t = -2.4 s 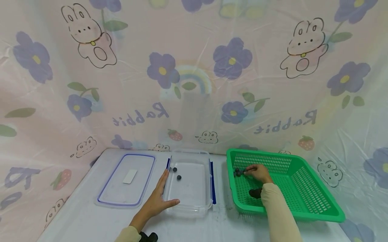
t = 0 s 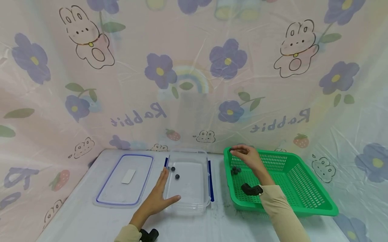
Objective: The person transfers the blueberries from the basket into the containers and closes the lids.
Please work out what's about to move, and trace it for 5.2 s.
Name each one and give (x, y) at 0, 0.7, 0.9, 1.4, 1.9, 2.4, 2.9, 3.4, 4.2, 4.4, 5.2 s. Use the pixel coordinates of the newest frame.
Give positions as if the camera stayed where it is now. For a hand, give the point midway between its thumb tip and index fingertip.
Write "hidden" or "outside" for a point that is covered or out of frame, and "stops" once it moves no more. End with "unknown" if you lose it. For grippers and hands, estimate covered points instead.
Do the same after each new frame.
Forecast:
dark blueberry: (232, 150) (218, 145) (212, 144) (199, 146) (189, 147) (183, 150) (180, 155) (179, 160) (179, 169) stops
right hand: (234, 151) (221, 146) (215, 145) (202, 146) (191, 148) (184, 151) (182, 157) (180, 162) (180, 171) (180, 172) (180, 165)

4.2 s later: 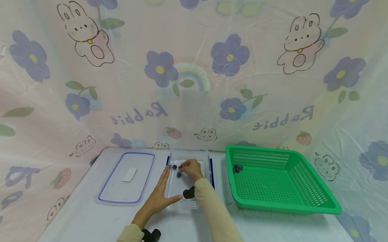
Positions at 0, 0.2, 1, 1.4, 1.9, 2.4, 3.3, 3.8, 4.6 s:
right hand: (181, 170) (181, 170) (182, 164) (180, 157) (178, 153) (190, 150) (217, 145) (232, 146) (244, 155)

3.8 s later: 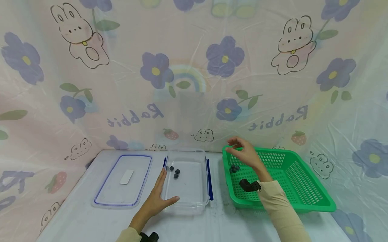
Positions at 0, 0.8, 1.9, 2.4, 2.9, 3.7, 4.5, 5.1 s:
dark blueberry: (238, 168) (238, 168) (238, 168) (238, 168) (237, 168) (237, 161) (238, 152) (234, 142)
right hand: (229, 146) (241, 155) (242, 167) (240, 169) (240, 171) (240, 162) (241, 152) (237, 144)

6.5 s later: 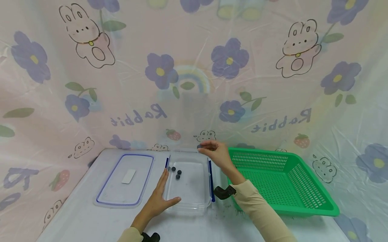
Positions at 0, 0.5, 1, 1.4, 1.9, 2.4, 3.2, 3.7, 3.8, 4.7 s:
dark blueberry: (199, 147) (189, 148) (184, 151) (182, 153) (180, 157) (180, 163) (182, 169) stops
right hand: (202, 148) (191, 150) (186, 152) (184, 154) (181, 158) (181, 164) (184, 171) (184, 172) (184, 172) (183, 158)

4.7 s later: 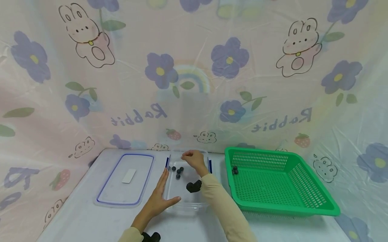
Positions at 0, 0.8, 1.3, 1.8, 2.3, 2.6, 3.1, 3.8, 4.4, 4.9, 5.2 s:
right hand: (184, 158) (192, 154) (205, 151) (220, 148) (235, 149) (239, 152) (239, 159) (241, 169) (240, 173) (239, 173) (239, 169)

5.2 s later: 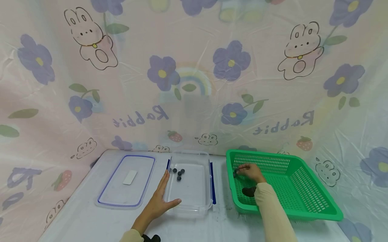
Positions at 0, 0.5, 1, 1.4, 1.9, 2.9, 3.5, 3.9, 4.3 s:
dark blueberry: (238, 171) (238, 165) (239, 160) (239, 158) (234, 154) (205, 154) (193, 153) (186, 154) (183, 161)
right hand: (241, 172) (240, 166) (242, 160) (242, 158) (237, 154) (207, 155) (195, 154) (188, 155) (184, 162)

